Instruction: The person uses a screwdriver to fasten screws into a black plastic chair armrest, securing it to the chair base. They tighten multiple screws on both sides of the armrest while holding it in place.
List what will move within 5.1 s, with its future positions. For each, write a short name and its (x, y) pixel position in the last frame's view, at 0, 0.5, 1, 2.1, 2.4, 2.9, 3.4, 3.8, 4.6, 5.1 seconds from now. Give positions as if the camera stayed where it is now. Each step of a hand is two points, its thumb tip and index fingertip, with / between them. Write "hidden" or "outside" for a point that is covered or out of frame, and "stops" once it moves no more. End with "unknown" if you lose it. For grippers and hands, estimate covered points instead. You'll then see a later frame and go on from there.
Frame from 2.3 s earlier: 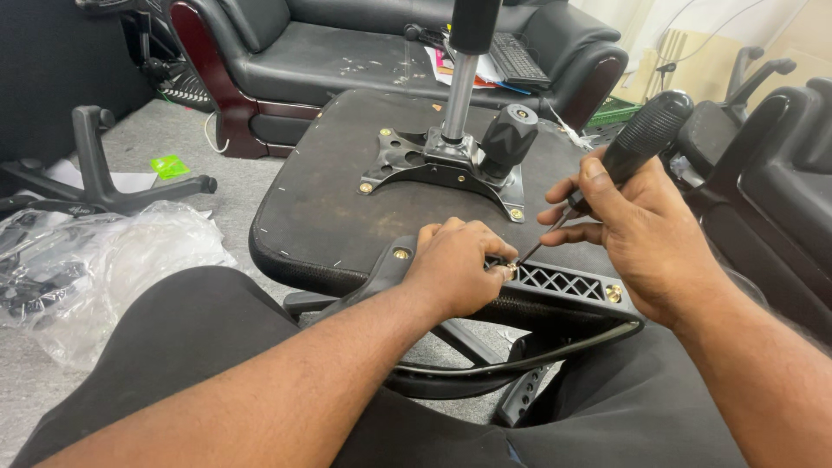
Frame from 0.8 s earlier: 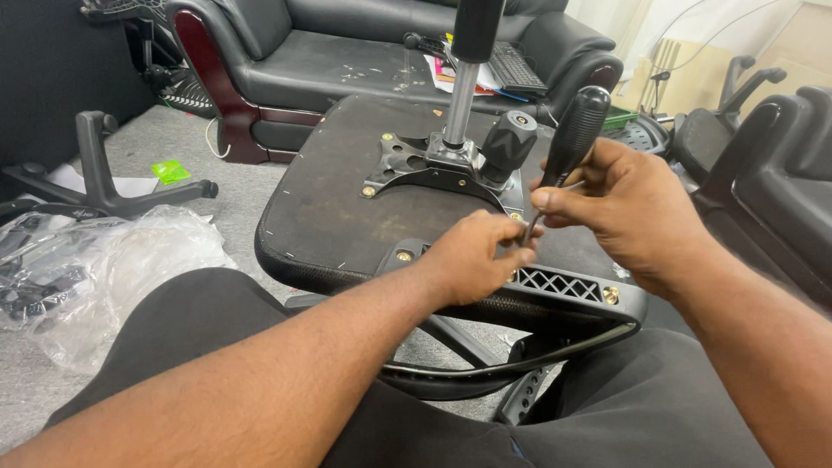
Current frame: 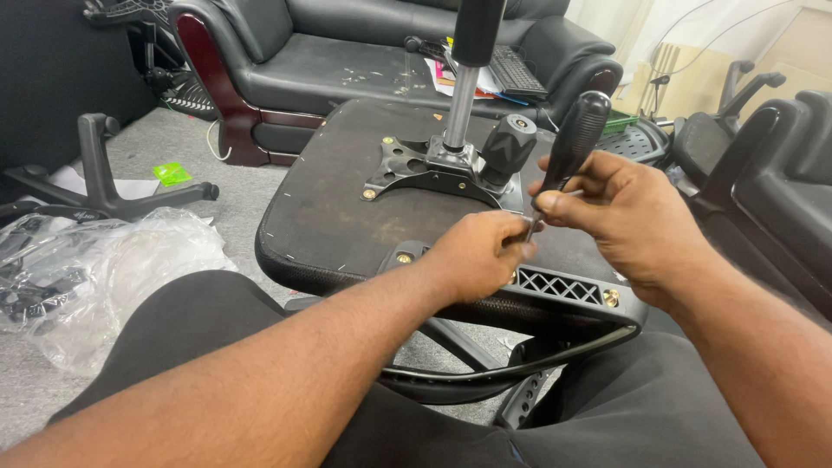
right hand: (536, 199)/(536, 174) (540, 201)/(539, 173) (553, 185)/(544, 155) (541, 201)/(552, 174) (539, 203)/(547, 177) (544, 196)/(566, 155) (549, 182)/(606, 71) (548, 169)/(583, 70) (544, 180)/(567, 97) (559, 175)/(581, 74)

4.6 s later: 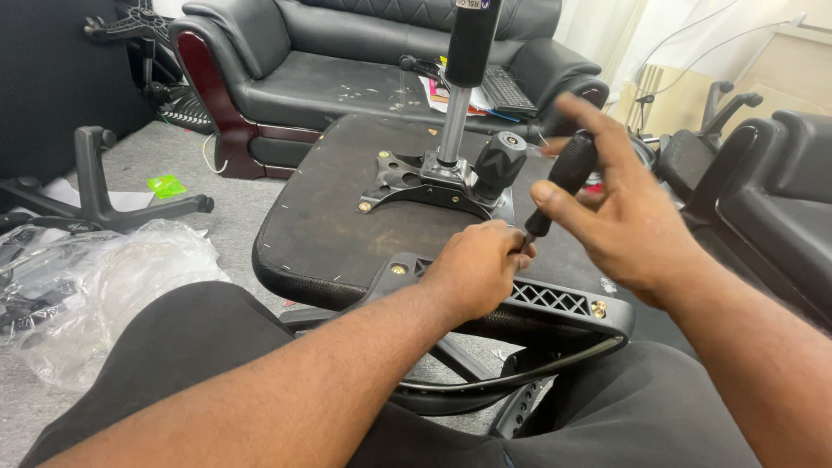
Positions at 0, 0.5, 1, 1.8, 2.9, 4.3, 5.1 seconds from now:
black-handled screwdriver: (554, 194) (549, 195) (552, 200) (539, 198) (551, 199) (546, 202) (498, 162)
left hand: (521, 259)/(527, 256) (524, 255)/(528, 253) (523, 260)/(526, 253) (529, 259)/(523, 255) (494, 325)/(482, 263) (507, 316)/(486, 269) (441, 310)/(412, 244)
right hand: (530, 194)/(550, 115) (544, 190)/(563, 95) (537, 198)/(553, 126) (544, 200)/(547, 122) (566, 174)/(579, 110) (535, 181)/(567, 122) (502, 158)/(546, 74)

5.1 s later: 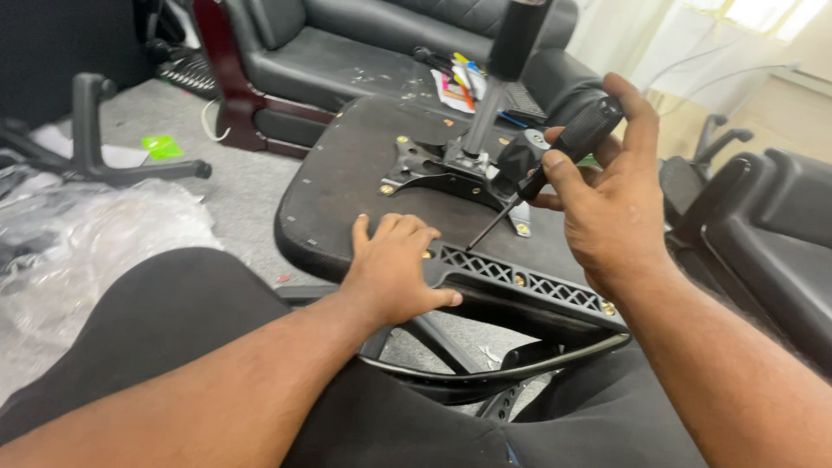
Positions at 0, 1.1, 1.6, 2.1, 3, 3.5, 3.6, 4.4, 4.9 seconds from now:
black-handled screwdriver: (549, 166) (485, 161) (489, 169) (509, 177) (505, 160) (490, 173) (491, 171) (493, 165) (498, 167)
left hand: (457, 303)/(434, 235) (459, 311)/(430, 241) (458, 309)/(431, 241) (459, 307)/(431, 242) (457, 317)/(430, 229) (419, 296)/(430, 236) (420, 298)/(430, 237) (421, 296)/(431, 235) (434, 300)/(435, 234)
right hand: (554, 163)/(613, 88) (489, 139)/(517, 75) (490, 141)/(526, 80) (501, 137)/(542, 100) (543, 67)/(539, 88) (488, 80)/(510, 125) (495, 70)/(509, 120) (532, 68)/(526, 121) (550, 97)/(521, 93)

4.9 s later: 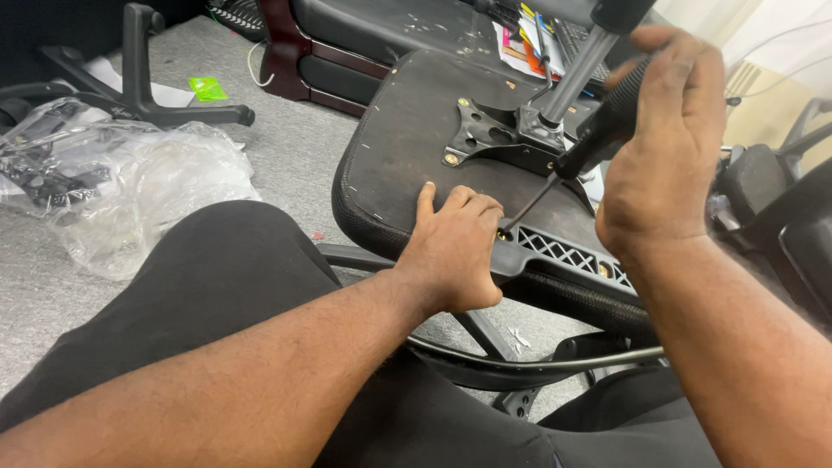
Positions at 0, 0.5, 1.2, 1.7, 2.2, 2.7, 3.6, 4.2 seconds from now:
black-handled screwdriver: (589, 144) (574, 134) (595, 144) (588, 138) (570, 133) (565, 139) (781, 240) (805, 266)
black chair seat with gas lift: (499, 181) (499, 181) (499, 181) (499, 181) (499, 181) (499, 181) (535, 188) (543, 180)
black plastic armrest: (599, 278) (599, 278) (599, 278) (599, 278) (599, 278) (599, 278) (549, 285) (545, 263)
brass screw: (502, 235) (502, 238) (502, 236) (499, 233) (498, 232) (495, 238) (481, 201) (481, 201)
left hand: (484, 285)/(491, 213) (480, 284)/(490, 213) (480, 284)/(489, 211) (480, 282)/(487, 211) (476, 280)/(487, 211) (476, 284)/(486, 211) (576, 372)/(589, 290) (616, 346)/(611, 278)
right hand: (680, 59)/(634, 53) (585, 118)/(619, 20) (584, 107)/(651, 41) (573, 103)/(634, 29) (566, 131)/(618, 28) (557, 130)/(619, 37) (795, 227)/outside (820, 253)/outside

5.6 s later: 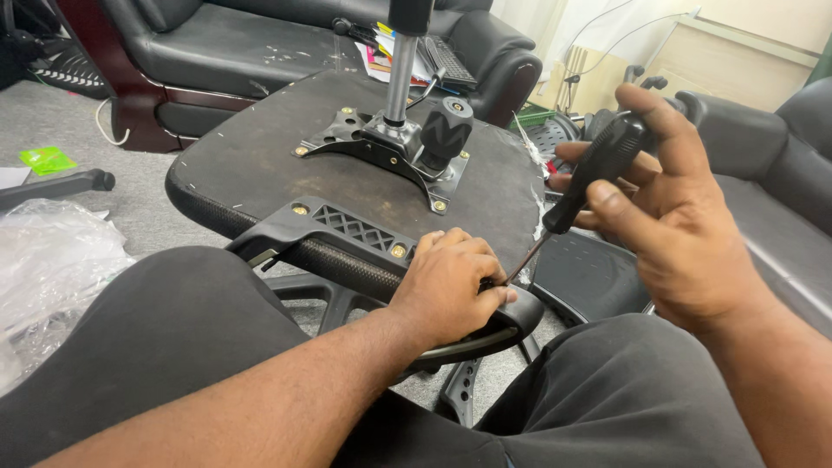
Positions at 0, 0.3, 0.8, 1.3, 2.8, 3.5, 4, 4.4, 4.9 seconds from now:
black-handled screwdriver: (577, 196) (581, 195) (567, 207) (566, 208) (575, 217) (562, 208) (563, 209) (556, 205) (546, 204)
left hand: (514, 296)/(495, 293) (515, 297)/(496, 291) (522, 283)/(514, 273) (515, 278)/(526, 274) (524, 278)/(525, 268) (522, 269)/(529, 264) (525, 263)/(530, 259) (521, 267)/(523, 264) (517, 265)/(522, 266)
right hand: (598, 195)/(626, 96) (580, 183)/(616, 100) (589, 180)/(599, 104) (574, 189)/(584, 129) (575, 201)/(587, 152) (589, 202)/(599, 109) (586, 184)/(607, 89) (560, 184)/(577, 111) (561, 184)/(571, 91)

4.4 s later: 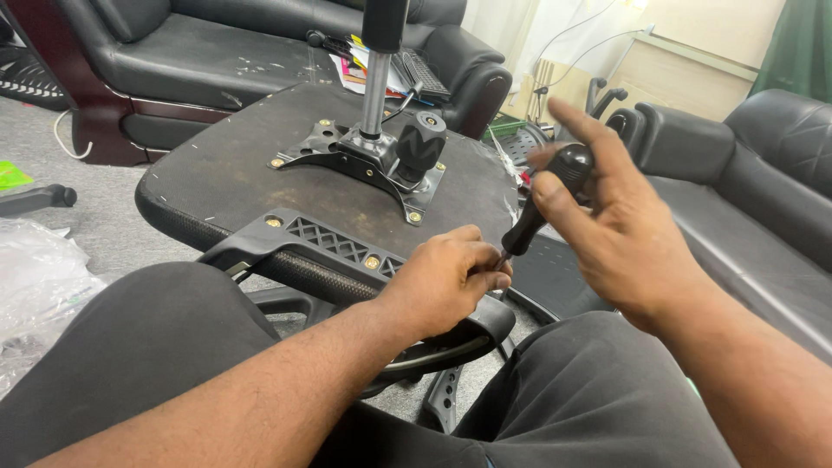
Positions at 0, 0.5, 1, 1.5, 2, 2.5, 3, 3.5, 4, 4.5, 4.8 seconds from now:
right hand: (536, 197)/(550, 127) (536, 197)/(544, 108) (526, 207)/(543, 122) (525, 209)/(554, 143) (538, 198)/(573, 151) (530, 207)/(564, 175) (533, 216)/(563, 173) (531, 223)/(548, 185) (532, 222)/(545, 163) (544, 206)/(571, 112) (535, 205)/(562, 140)

